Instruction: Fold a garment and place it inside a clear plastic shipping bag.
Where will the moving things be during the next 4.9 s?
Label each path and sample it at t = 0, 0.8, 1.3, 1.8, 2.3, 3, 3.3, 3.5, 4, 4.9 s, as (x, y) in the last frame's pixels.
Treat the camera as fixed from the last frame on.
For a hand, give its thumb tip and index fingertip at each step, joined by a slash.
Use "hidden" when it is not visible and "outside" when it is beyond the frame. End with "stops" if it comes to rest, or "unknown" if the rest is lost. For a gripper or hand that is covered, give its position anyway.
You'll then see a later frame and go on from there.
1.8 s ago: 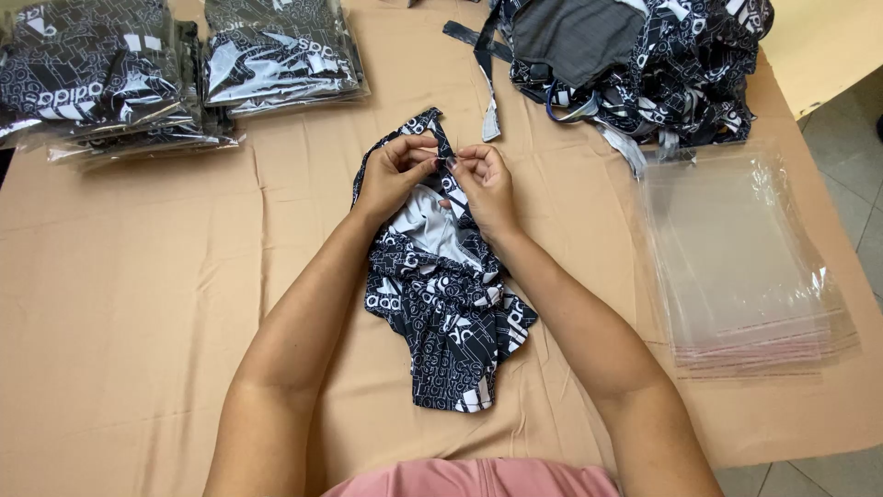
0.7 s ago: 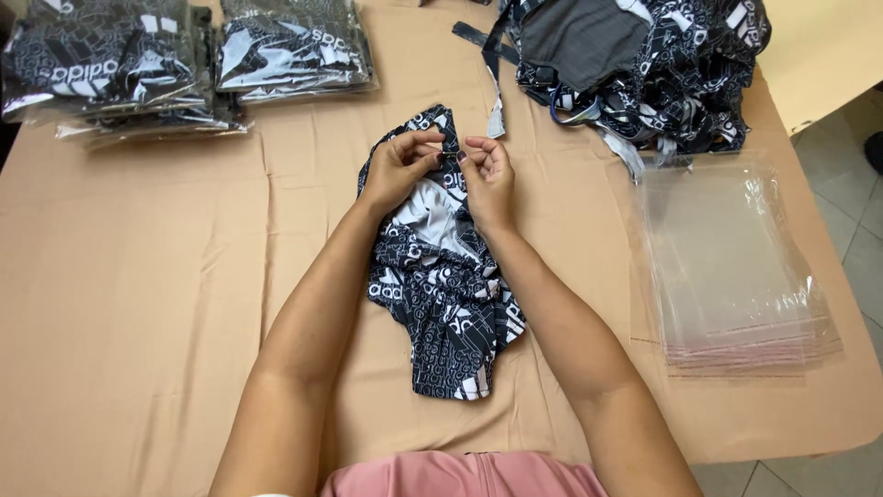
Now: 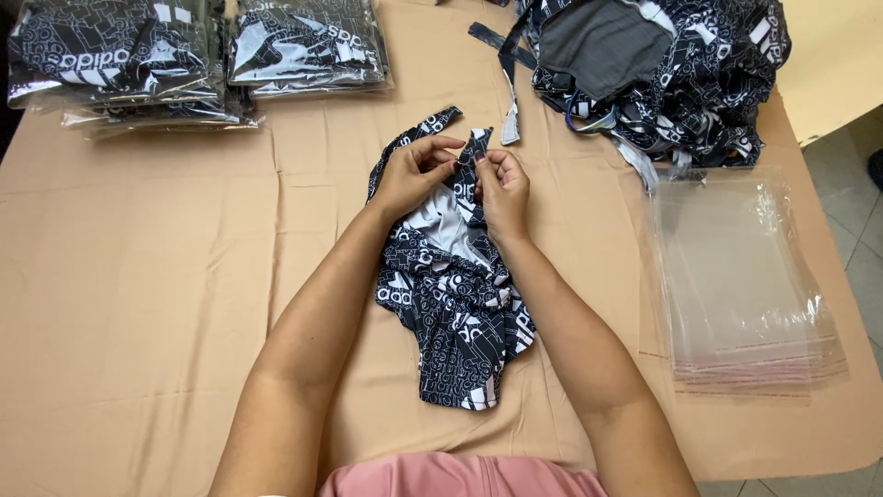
left hand: (457, 169)/(462, 143) (454, 162)/(456, 142) (459, 165)/(452, 145) (453, 162)/(453, 144) (462, 178)/(459, 141) (465, 172)/(463, 151) (454, 158)/(453, 136) (454, 165)/(451, 137) (452, 162)/(445, 133) (461, 165)/(462, 154)
right hand: (479, 155)/(479, 154) (466, 160)/(473, 145) (462, 167)/(469, 147) (471, 169)/(475, 145) (466, 160)/(468, 153) (471, 157)/(475, 152) (464, 164)/(468, 145) stops

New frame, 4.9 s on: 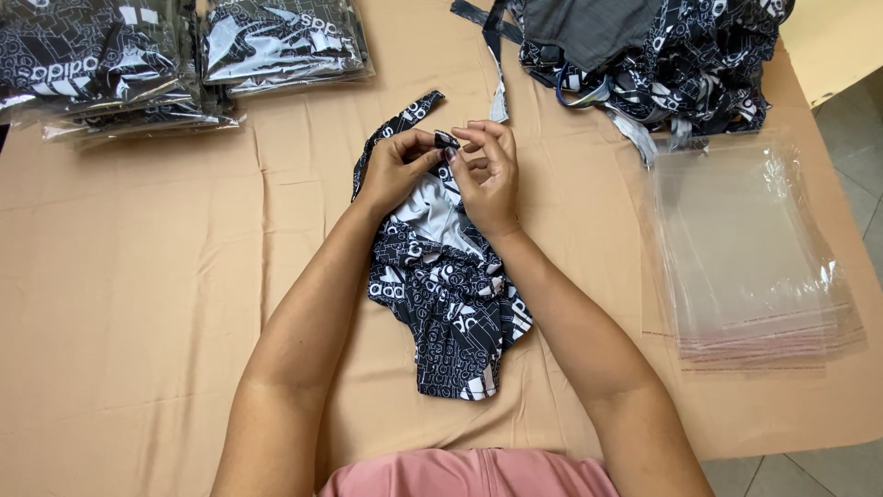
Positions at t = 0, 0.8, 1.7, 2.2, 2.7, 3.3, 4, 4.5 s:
left hand: (450, 154)/(450, 142) (442, 159)/(438, 152) (443, 161)/(446, 154) (446, 168)/(451, 157) (451, 179)/(457, 171) (447, 170)/(450, 164) (447, 181)/(450, 177) (447, 182)/(450, 174)
right hand: (452, 153)/(455, 133) (461, 149)/(467, 157) (451, 151)/(449, 143) (464, 144)/(464, 141) (465, 145)/(468, 143) (461, 149)/(467, 139) (467, 153)/(471, 136) (464, 149)/(474, 129)

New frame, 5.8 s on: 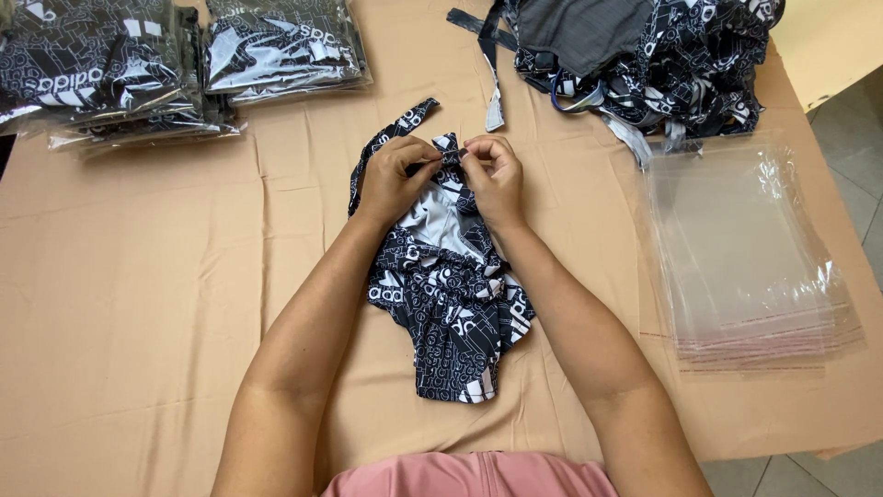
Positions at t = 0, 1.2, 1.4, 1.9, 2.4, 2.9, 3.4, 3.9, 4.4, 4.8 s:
left hand: (440, 163)/(441, 158) (445, 173)/(449, 165) (446, 179)/(452, 169) (435, 154)/(437, 142) (423, 141)/(423, 131) (424, 153)/(425, 130) (428, 150)/(425, 129) (410, 151)/(414, 128) (411, 148)/(416, 126) (429, 157)/(434, 147)
right hand: (465, 152)/(467, 153) (460, 142)/(461, 133) (462, 149)/(470, 132) (445, 159)/(456, 146) (428, 177)/(446, 158) (448, 168)/(439, 158) (431, 184)/(423, 175) (433, 194)/(432, 188) (439, 182)/(443, 171) (446, 160)/(452, 151)

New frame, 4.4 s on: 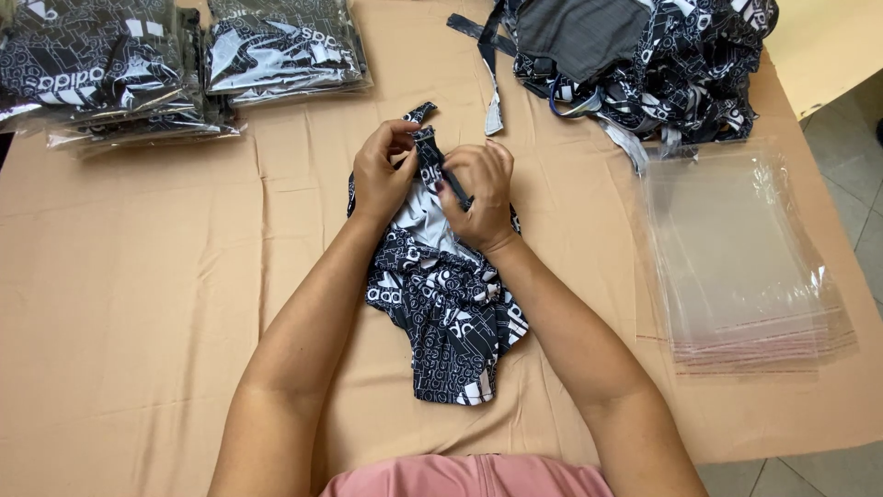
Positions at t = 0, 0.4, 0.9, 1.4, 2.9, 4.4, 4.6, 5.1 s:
left hand: (413, 150)/(418, 128) (431, 158)/(436, 149) (429, 159)/(426, 157) (431, 159)/(418, 120) (392, 271)/(394, 235) (422, 238)/(413, 230) (423, 258)/(413, 253) (424, 270)/(414, 265)
right hand: (441, 184)/(445, 173) (447, 162)/(453, 153) (451, 159)/(452, 154) (455, 161)/(453, 148) (485, 279)/(477, 248) (435, 147)/(418, 153) (454, 95)/(437, 97) outside

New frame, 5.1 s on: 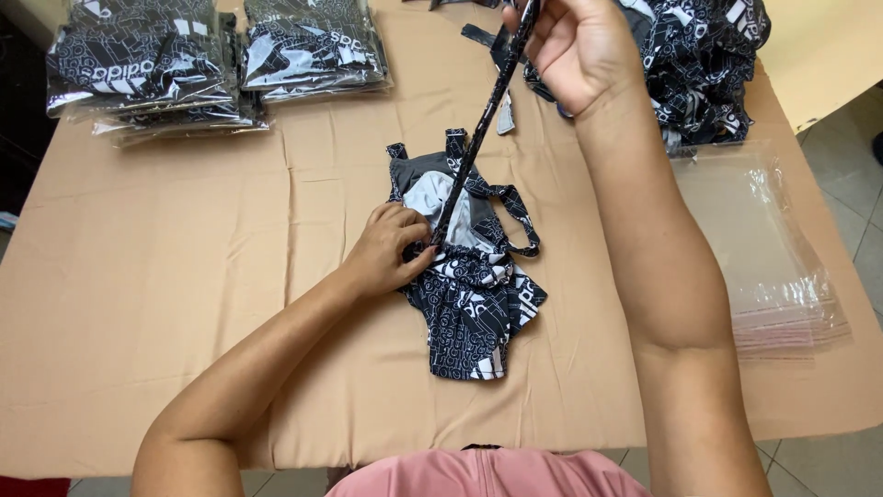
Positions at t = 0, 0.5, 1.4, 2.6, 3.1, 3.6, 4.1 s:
left hand: (435, 251)/(426, 246) (436, 242)/(430, 235) (389, 142)/(384, 141) (429, 143)/(428, 129) (431, 144)/(429, 131) (440, 153)/(438, 138) (444, 161)/(443, 145)

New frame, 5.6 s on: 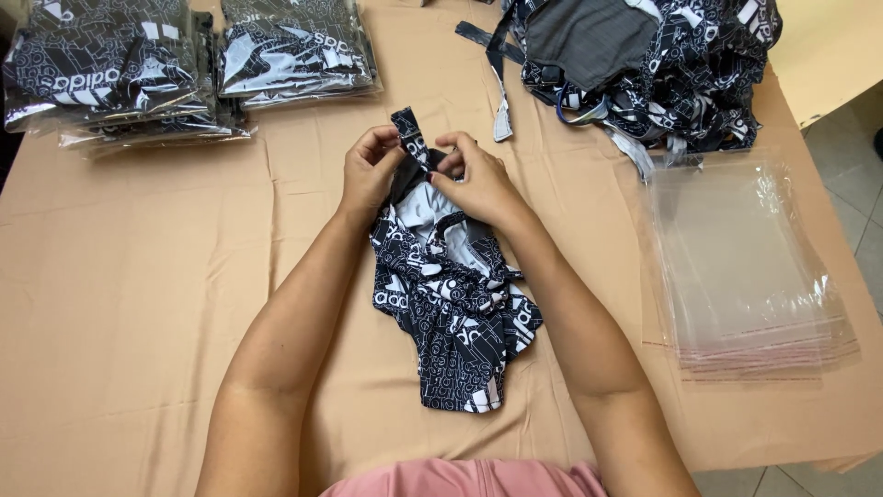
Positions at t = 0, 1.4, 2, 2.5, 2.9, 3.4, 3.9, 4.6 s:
left hand: (408, 149)/(402, 131) (414, 156)/(416, 138) (425, 155)/(422, 139) (428, 149)/(423, 141) (427, 149)/(422, 140) (425, 153)/(423, 142) (435, 161)/(432, 148) (431, 159)/(428, 148)
right hand: (432, 180)/(436, 147) (422, 169)/(429, 157) (434, 157)/(440, 143) (437, 153)/(441, 147) (438, 151)/(439, 144) (436, 159)/(438, 145) (451, 146)/(449, 152) (451, 145)/(449, 160)

